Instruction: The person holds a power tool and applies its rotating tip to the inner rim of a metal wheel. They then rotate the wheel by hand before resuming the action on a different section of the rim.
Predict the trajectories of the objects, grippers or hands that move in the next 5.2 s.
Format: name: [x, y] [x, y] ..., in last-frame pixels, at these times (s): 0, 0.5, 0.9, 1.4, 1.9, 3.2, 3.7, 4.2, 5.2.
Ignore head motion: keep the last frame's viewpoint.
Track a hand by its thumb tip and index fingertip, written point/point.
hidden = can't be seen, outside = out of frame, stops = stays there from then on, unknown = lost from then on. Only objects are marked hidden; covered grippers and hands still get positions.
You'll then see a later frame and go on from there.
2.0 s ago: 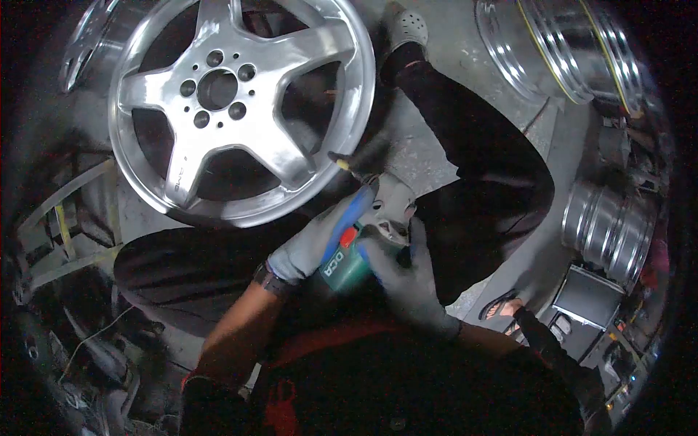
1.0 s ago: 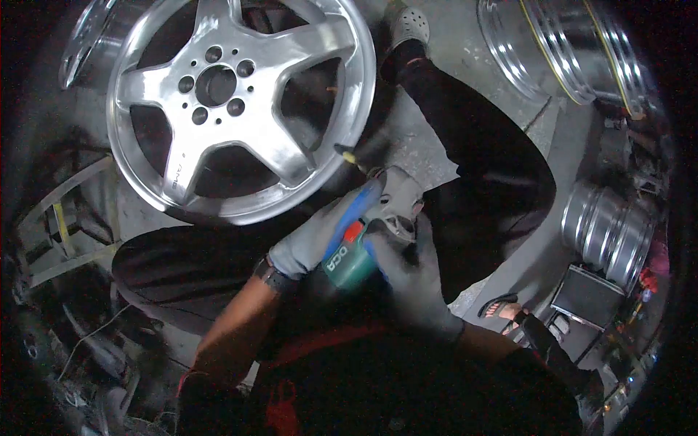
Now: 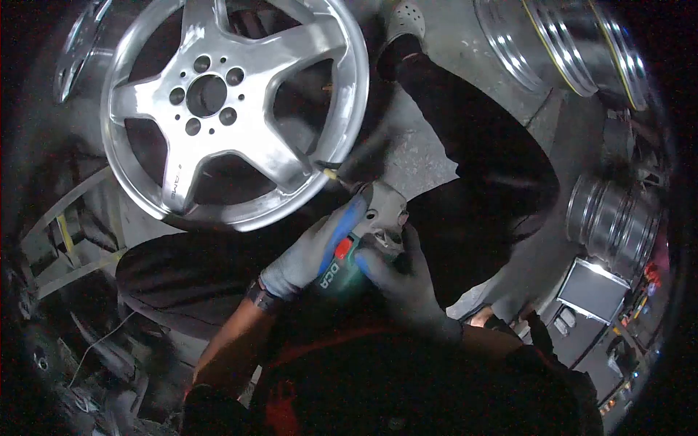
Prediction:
green and grey angle grinder: [357, 253] [515, 254] [499, 268] [564, 206] [556, 113] [512, 112] [529, 162] [564, 172] [568, 252]
left hand: [347, 230]/[358, 196] [482, 307]/[478, 220] [445, 345]/[433, 287] [126, 231]/[129, 213] [93, 253]/[94, 247] [98, 260]/[90, 253] [269, 360]/[264, 321] [135, 370]/[114, 361] [248, 303]/[239, 293]
right hand: [359, 257]/[375, 219] [565, 242]/[541, 187] [576, 252]/[531, 179] [639, 212]/[585, 122] unknown

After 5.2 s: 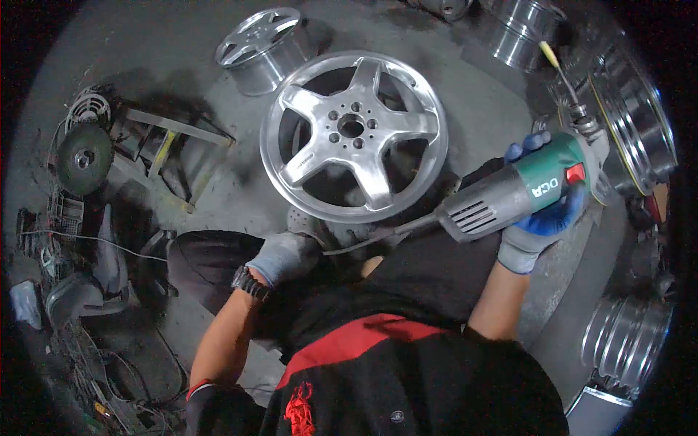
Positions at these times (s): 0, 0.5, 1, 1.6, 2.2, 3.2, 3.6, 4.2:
green and grey angle grinder: [529, 185] [501, 215] [430, 208] [425, 185] [448, 196] [476, 141] [461, 114] [459, 108]
polished five-spoke alloy wheel: [350, 126] [350, 126] [359, 127] [356, 132] [352, 133] [354, 133] [354, 139] [354, 144]
left hand: [312, 255]/[309, 247] [306, 191]/[309, 192] [282, 183]/[277, 189] [299, 188]/[295, 194] [297, 182]/[291, 187] [280, 181]/[283, 191] [275, 180]/[275, 187] [270, 182]/[274, 187]
right hand: [583, 188]/[552, 134] [557, 220]/[522, 160] [436, 212]/[437, 167] [428, 176]/[436, 152] [444, 195]/[458, 170] [505, 121]/[478, 109] [484, 90]/[463, 84] [475, 86]/[460, 82]

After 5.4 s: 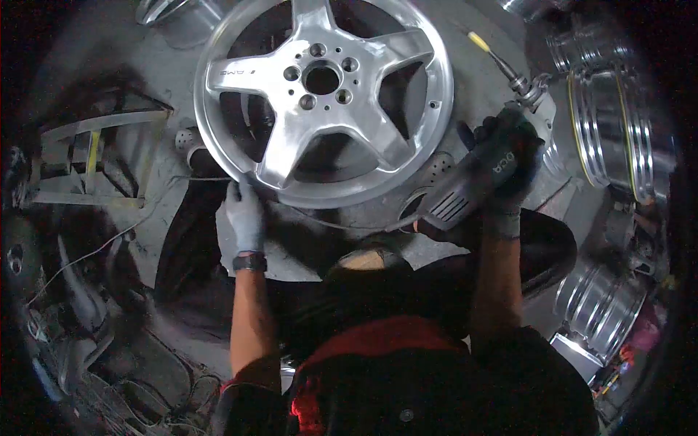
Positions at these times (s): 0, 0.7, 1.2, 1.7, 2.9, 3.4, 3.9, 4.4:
green and grey angle grinder: [493, 166] [472, 118] [474, 118] [479, 119] [370, 317] [395, 296] [380, 263] [397, 252]
left hand: [245, 175]/[245, 179] [235, 165]/[238, 171] [231, 162]/[237, 168] [226, 159]/[233, 167] [309, 332]/[351, 270] [312, 285]/[373, 254] [337, 234]/[375, 224] [364, 225]/[401, 216]
right hand: [540, 140]/[507, 108] [508, 96]/[485, 80] [508, 97]/[488, 81] [517, 99]/[492, 85] [367, 339]/[366, 277] [401, 299]/[401, 283] [399, 282]/[370, 249] [415, 263]/[387, 236]

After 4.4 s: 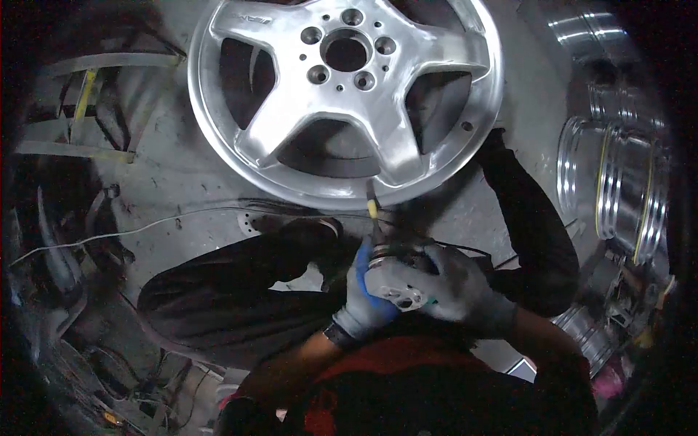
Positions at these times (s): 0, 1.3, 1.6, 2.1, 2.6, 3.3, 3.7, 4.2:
green and grey angle grinder: [397, 279] [395, 265] [423, 262] [418, 257] [376, 265] [370, 260] [303, 262] [328, 260]
left hand: [365, 237]/[409, 237] [364, 233]/[403, 228] [404, 234]/[426, 228] [396, 227]/[423, 222] [354, 234]/[383, 229] [345, 232]/[372, 224] [296, 239]/[306, 224] [294, 235]/[323, 218]
right hand: [413, 295]/[392, 265] [411, 290]/[390, 243] [436, 288]/[426, 236] [428, 283]/[420, 230] [397, 283]/[369, 237] [389, 289]/[375, 229] [332, 280]/[298, 226] [354, 279]/[320, 224]

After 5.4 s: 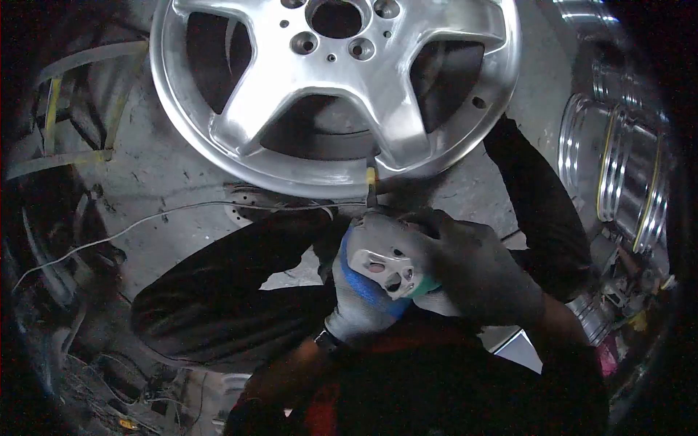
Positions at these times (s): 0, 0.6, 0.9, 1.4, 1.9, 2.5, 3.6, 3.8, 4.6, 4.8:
green and grey angle grinder: [388, 262] [289, 265] [362, 274] [291, 275] [370, 278] [322, 284] [312, 280] [293, 275] [318, 277] [283, 273]
left hand: [394, 250]/[389, 225] [284, 240]/[296, 212] [342, 246]/[364, 230] [292, 250]/[302, 221] [392, 264]/[385, 238] [342, 262]/[330, 234] [339, 261]/[330, 232] [300, 252]/[307, 227] [315, 251]/[328, 226] [275, 246]/[290, 219]
right hand: [418, 288]/[395, 231] [325, 281]/[273, 225] [401, 292]/[370, 241] [327, 284]/[276, 243] [403, 299]/[368, 256] [356, 288]/[304, 260] [345, 291]/[299, 253] [330, 286]/[282, 248] [347, 294]/[308, 247] [315, 282]/[268, 238]

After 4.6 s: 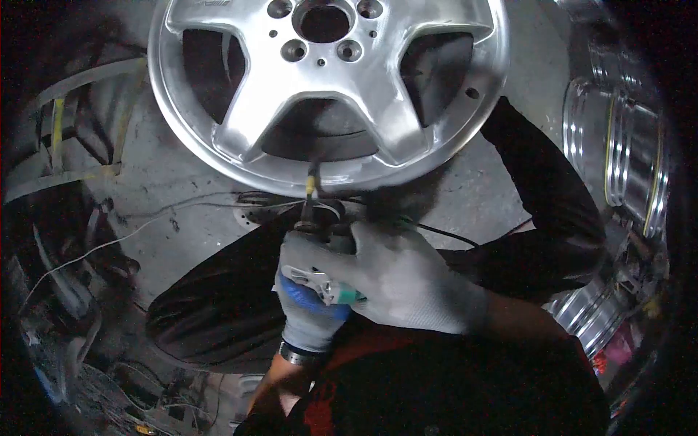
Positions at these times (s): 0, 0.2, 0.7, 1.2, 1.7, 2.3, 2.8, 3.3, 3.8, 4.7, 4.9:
green and grey angle grinder: [322, 275] [288, 272] [368, 273] [282, 278] [374, 277] [281, 284] [310, 288] [293, 287] [328, 287] [318, 289] [322, 290]
left hand: [319, 249]/[331, 225] [279, 246]/[294, 220] [391, 245]/[386, 228] [283, 251]/[288, 227] [388, 254]/[389, 237] [316, 258]/[294, 233] [329, 265]/[322, 244] [289, 260]/[302, 237] [296, 254]/[331, 235] [291, 261]/[323, 239] [310, 260]/[333, 235]
right hand: [351, 290]/[310, 245] [319, 279]/[272, 238] [398, 290]/[360, 247] [315, 265]/[272, 254] [405, 294]/[364, 258] [312, 274]/[265, 262] [351, 291]/[299, 269] [327, 284]/[275, 269] [367, 296]/[321, 265] [355, 292]/[307, 271] [352, 291]/[305, 271]

